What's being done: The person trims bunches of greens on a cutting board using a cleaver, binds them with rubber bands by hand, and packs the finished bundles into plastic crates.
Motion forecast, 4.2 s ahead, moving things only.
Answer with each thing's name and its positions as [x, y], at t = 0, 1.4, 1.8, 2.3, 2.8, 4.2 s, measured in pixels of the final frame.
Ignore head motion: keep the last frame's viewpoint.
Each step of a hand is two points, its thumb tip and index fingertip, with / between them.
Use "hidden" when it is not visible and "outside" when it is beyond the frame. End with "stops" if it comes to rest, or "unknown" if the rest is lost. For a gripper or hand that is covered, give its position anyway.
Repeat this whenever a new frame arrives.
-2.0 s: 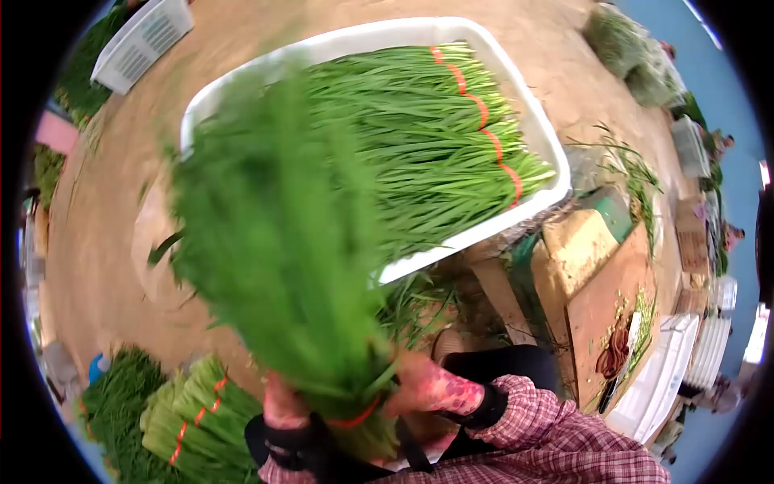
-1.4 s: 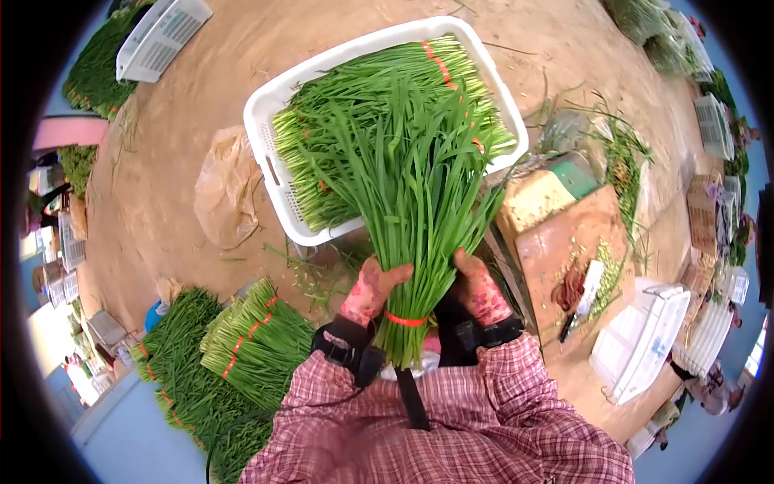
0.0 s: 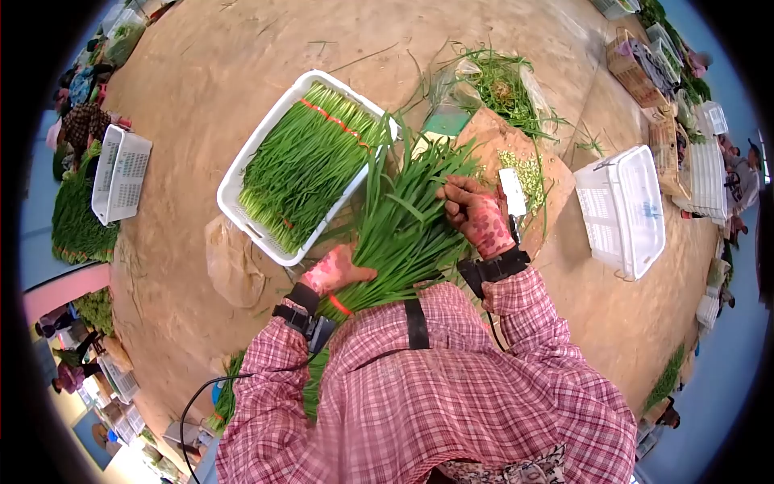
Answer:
bunch of green chives with red band: [399, 236] [407, 230] [382, 225] [399, 209] [469, 216] [524, 250]
empty white plastic crate: [622, 212] [622, 212] [622, 212] [622, 212] [622, 212] [600, 257]
left hand: [376, 275]/[359, 250] [324, 277]/[354, 241] [310, 245]/[328, 241] [323, 223]/[342, 218] [442, 236]/[434, 227] [519, 268]/[505, 261]
right hand: [452, 187]/[446, 177] [513, 203]/[519, 182] [515, 317]/[516, 312] [487, 358]/[487, 355] [574, 315]/[574, 313] [563, 303]/[565, 302]

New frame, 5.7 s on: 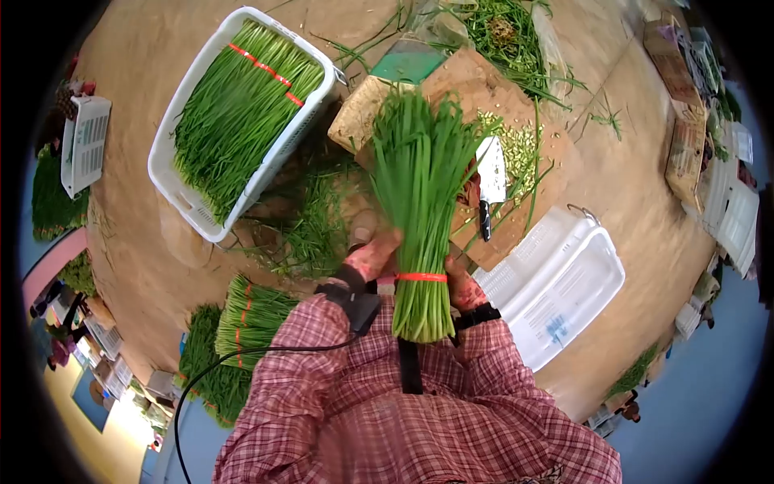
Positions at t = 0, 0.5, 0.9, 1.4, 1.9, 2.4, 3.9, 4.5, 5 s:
bunch of green chives with red band: [421, 212] [419, 192] [390, 194] [181, 169] [188, 187] [186, 185] [213, 121] [207, 85] [199, 107]
left hand: [397, 231]/[412, 237] [419, 232]/[427, 219] [366, 236]/[392, 229] [196, 250]/[187, 227] [197, 222]/[201, 213] [187, 221]/[191, 212] [181, 186]/[190, 159] [170, 123]/[177, 104] [176, 139]/[176, 126]
right hand: [453, 258]/[417, 248] [440, 261]/[431, 246] [414, 248]/[407, 235] [188, 220]/[190, 200] [192, 206]/[199, 202] [188, 203]/[193, 197] [185, 140]/[199, 134] [196, 92]/[199, 97] [182, 128]/[185, 137]

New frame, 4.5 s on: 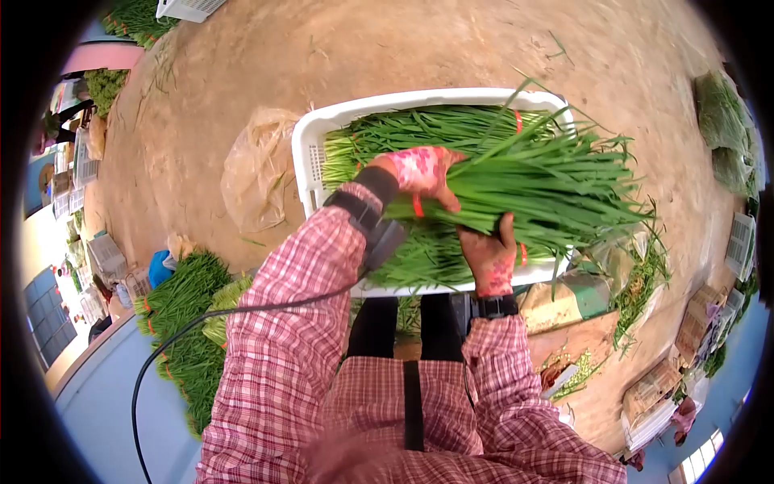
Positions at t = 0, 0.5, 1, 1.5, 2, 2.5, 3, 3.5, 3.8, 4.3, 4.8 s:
bunch of green chives with red band: [508, 191] [427, 132] [412, 139] [409, 135] [407, 137] [417, 131] [433, 138] stops
left hand: [454, 208]/[460, 161] [375, 144]/[377, 114] [379, 143]/[375, 118] [409, 160]/[412, 114] [406, 150]/[414, 116] [391, 147]/[411, 113] [399, 147]/[417, 113] [453, 238]/[469, 207] [452, 239]/[467, 209] [458, 249]/[474, 212] [452, 263]/[463, 220]
right hand: [511, 213]/[490, 194] [402, 151]/[387, 154] [413, 131]/[411, 108] [450, 146]/[445, 108] [447, 137]/[441, 105] [448, 152]/[445, 113] [521, 160]/[525, 138] [483, 264]/[485, 231] [506, 212]/[517, 184] [531, 205]/[538, 193] [553, 192]/[557, 187]

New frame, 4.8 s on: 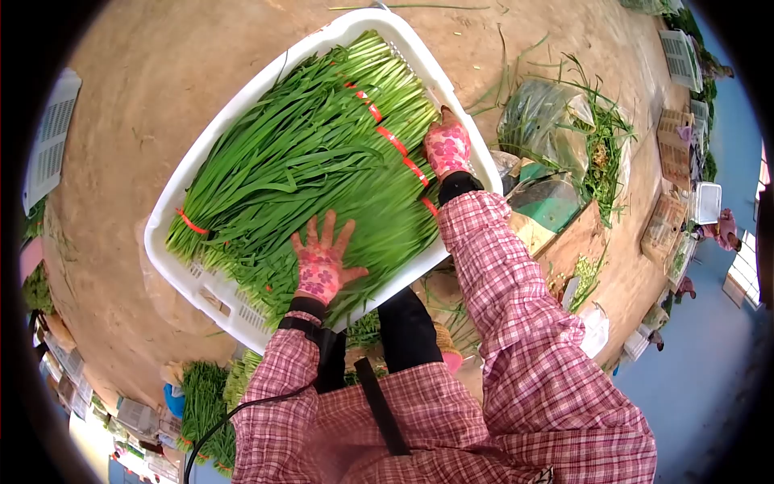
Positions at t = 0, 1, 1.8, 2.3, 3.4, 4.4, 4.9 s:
right hand: [435, 121]/[438, 110] [432, 125]/[442, 113] [423, 122]/[422, 125] [547, 114]/[547, 130] [427, 231]/[428, 210] [276, 300]/[277, 292] [223, 286]/[226, 283]

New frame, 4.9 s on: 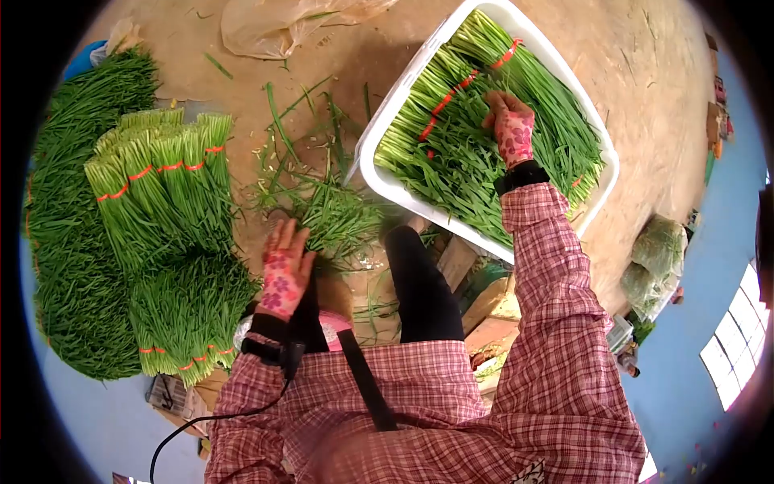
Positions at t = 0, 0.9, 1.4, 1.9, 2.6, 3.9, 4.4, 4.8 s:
bunch of green chives with red band: hidden hidden hidden hidden hidden [152, 351] [173, 351] [251, 294]
left hand: [308, 251]/[304, 228] [279, 318]/[274, 315] [301, 313]/[297, 308] [237, 250]/[233, 242] [188, 310]/[178, 309] [176, 362]/[168, 347] [220, 350]/[189, 338] [266, 311]/[257, 282]
right hand: [486, 98]/[478, 98] [352, 177]/[343, 148] [351, 161]/[344, 152] [353, 181]/[334, 163] [378, 191]/[364, 175] [283, 345]/[273, 338] [248, 352]/[221, 327] [274, 312]/[274, 281]

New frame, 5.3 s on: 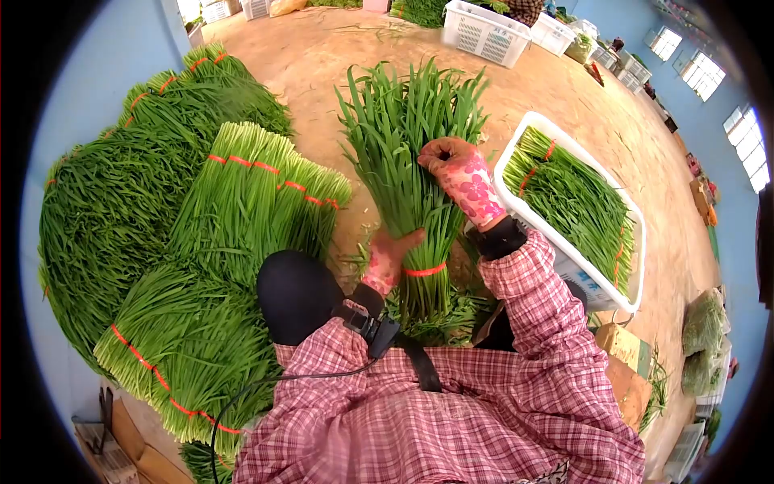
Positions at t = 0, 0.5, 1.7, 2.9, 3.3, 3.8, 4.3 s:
bunch of green chives with red band: [415, 200] [419, 190] [418, 177] [433, 178] [394, 201] [404, 190] [399, 201]
left hand: [415, 233]/[412, 214] [422, 236]/[413, 216] [417, 241]/[403, 219] [387, 222]/[390, 245] [383, 197]/[414, 199] [394, 208]/[404, 203] [386, 208]/[401, 208]
right hand: [425, 160]/[427, 148] [423, 150]/[419, 151] [459, 58]/[458, 62] [450, 210]/[441, 210] [448, 195]/[446, 192] [428, 169]/[427, 164] [440, 170]/[452, 154]

